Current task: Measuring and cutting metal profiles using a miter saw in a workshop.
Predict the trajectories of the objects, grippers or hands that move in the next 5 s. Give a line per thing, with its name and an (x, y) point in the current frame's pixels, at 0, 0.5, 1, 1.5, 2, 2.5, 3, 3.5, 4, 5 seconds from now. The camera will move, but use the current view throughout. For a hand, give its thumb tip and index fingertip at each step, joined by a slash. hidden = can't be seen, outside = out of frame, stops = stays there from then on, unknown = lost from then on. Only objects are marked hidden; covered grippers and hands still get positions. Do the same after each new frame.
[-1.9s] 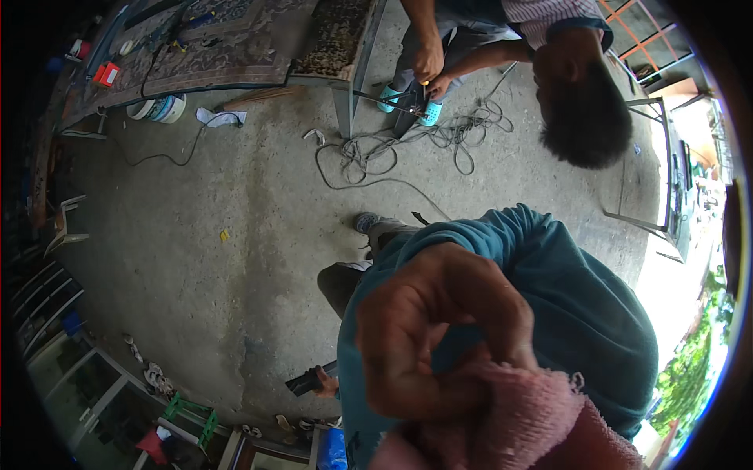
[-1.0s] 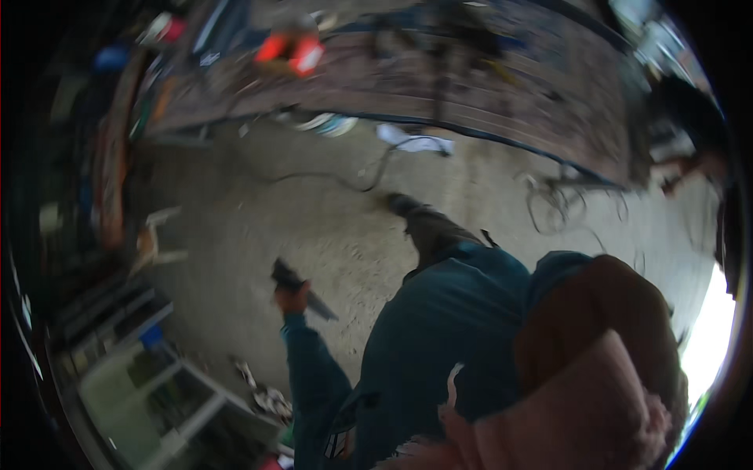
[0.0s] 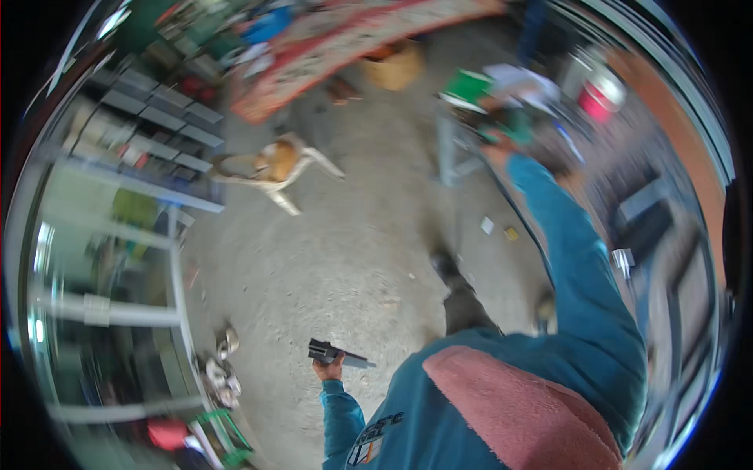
dark gray aluminum profile: (335, 354) (341, 313) (355, 429) outside outside hidden hidden hidden hidden hidden
brown aluminum profile with white film: (565, 179) (534, 82) (445, 82) outside outside outside hidden hidden hidden hidden
left hand: (342, 354)/(326, 343) (352, 306)/(342, 310) (354, 424)/(342, 425) outside unknown
right hand: (482, 150)/(486, 139) (479, 148)/(489, 142) (435, 100)/(429, 104) (293, 467)/(296, 465) outside unknown

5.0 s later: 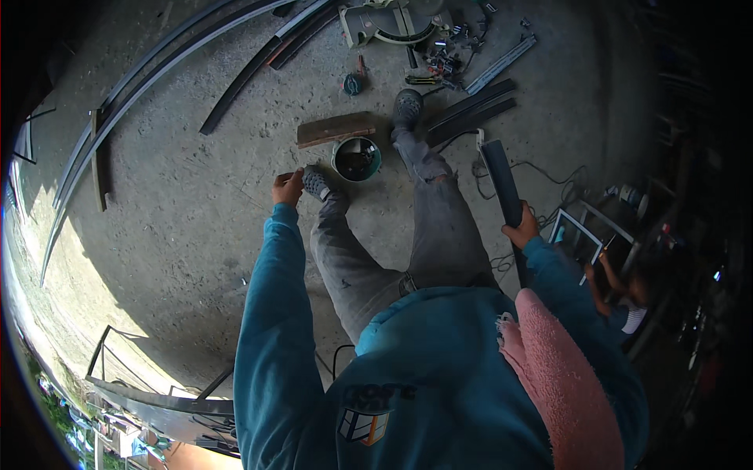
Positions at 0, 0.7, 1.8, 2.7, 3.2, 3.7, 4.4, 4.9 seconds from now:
dark gray aluminum profile: (506, 197) (521, 160) (541, 74) (361, 42) (336, 38) (339, 33) (347, 37) (355, 30)
brown aluminum profile with white film: (495, 194) (511, 162) (535, 57) (365, 35) (340, 32) (339, 26) (347, 30) (353, 24)
brown wooden board: (335, 128) (327, 127) (419, 53) hidden hidden hidden hidden hidden
miter saw with teal handle: (394, 20) (394, 20) (394, 20) (394, 20) (394, 20) (394, 20) (412, 11) (411, 7)
left hand: (298, 166)/(295, 173) (313, 158)/(311, 158) (497, 75)/(488, 44) (350, 43)/(356, 23) (340, 49)/(338, 27) (346, 35)/(324, 26) (334, 35)/(320, 33) (340, 34)/(324, 31)
right hand: (504, 226)/(514, 201) (511, 197)/(515, 188) (501, 59)/(510, 42) (539, 129)/(542, 121) (526, 219)/(526, 208) (447, 61)/(440, 64) (399, 64)/(401, 70) (400, 63)/(402, 72)

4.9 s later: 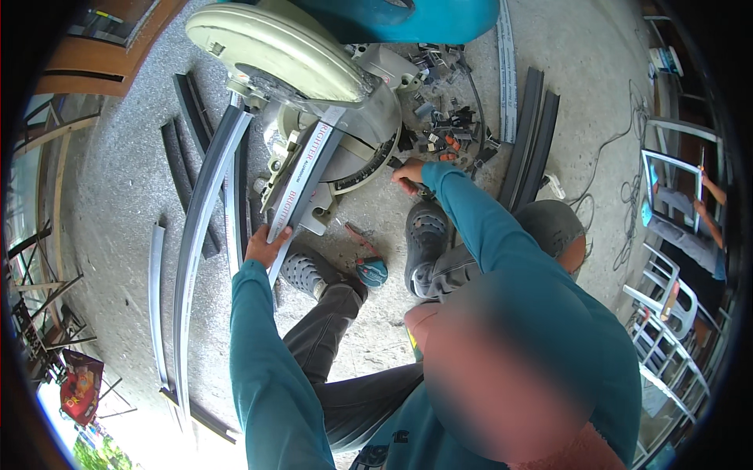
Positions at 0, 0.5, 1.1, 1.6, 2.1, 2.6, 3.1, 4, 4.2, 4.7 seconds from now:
dark gray aluminum profile: (302, 197) (299, 193) (305, 179) (289, 198) (290, 200) (293, 201) (288, 207) (315, 205) (320, 203) (313, 196)
brown aluminum profile with white film: (292, 192) (289, 187) (297, 171) (280, 191) (281, 194) (284, 195) (278, 201) (305, 199) (311, 197) (302, 190)
miter saw with teal handle: (329, 94) (329, 101) (335, 91) (335, 112) (333, 118) (334, 120) (323, 125) (346, 117) (355, 115) (345, 104)
left hand: (291, 231)/(273, 230) (287, 218)/(267, 214) (293, 202)/(269, 181) (287, 212)/(264, 189) (289, 210)/(266, 186) (290, 210)/(267, 186) (285, 211)/(265, 190) (312, 218)/(285, 198) (313, 218)/(284, 198) (320, 213)/(281, 199)
right hand: (393, 180)/(406, 188) (401, 175)/(405, 170) (403, 164)/(408, 163) (347, 214)/(349, 208) (339, 220)/(351, 202) (332, 222)/(336, 222) (329, 222)/(333, 226) (355, 221)/(366, 216) (356, 214)/(361, 221) (340, 189)/(343, 197)

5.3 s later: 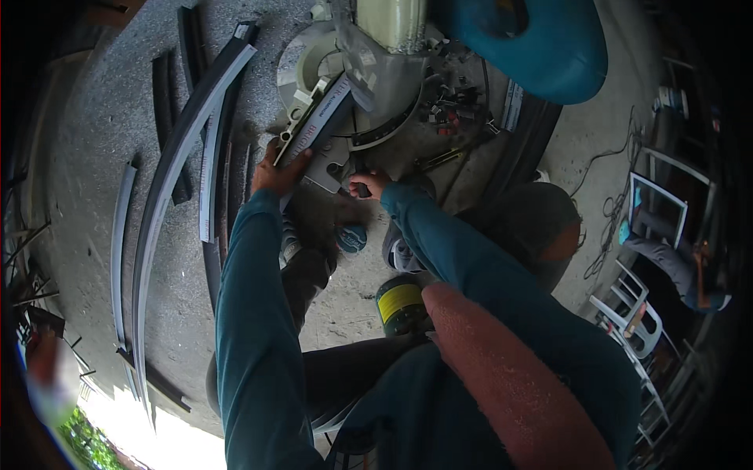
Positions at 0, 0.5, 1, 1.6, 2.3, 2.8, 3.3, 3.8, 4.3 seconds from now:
dark gray aluminum profile: (314, 141) (311, 160) (311, 156) (320, 148) (325, 143) (330, 138) (307, 144) (326, 135) (330, 139)
brown aluminum profile with white film: (306, 133) (302, 150) (300, 147) (309, 139) (316, 134) (321, 131) (301, 137) (318, 128) (320, 132)
miter saw with teal handle: (371, 73) (356, 82) (352, 82) (362, 78) (368, 77) (373, 76) (372, 53) (388, 45) (383, 72)
right hand: (355, 175)/(354, 178) (350, 172)/(348, 179) (350, 169)/(358, 173) (347, 167)/(359, 166) (354, 167)/(360, 174) (363, 168)/(368, 167) (576, 16)/outside outside (483, 99)/(519, 56)

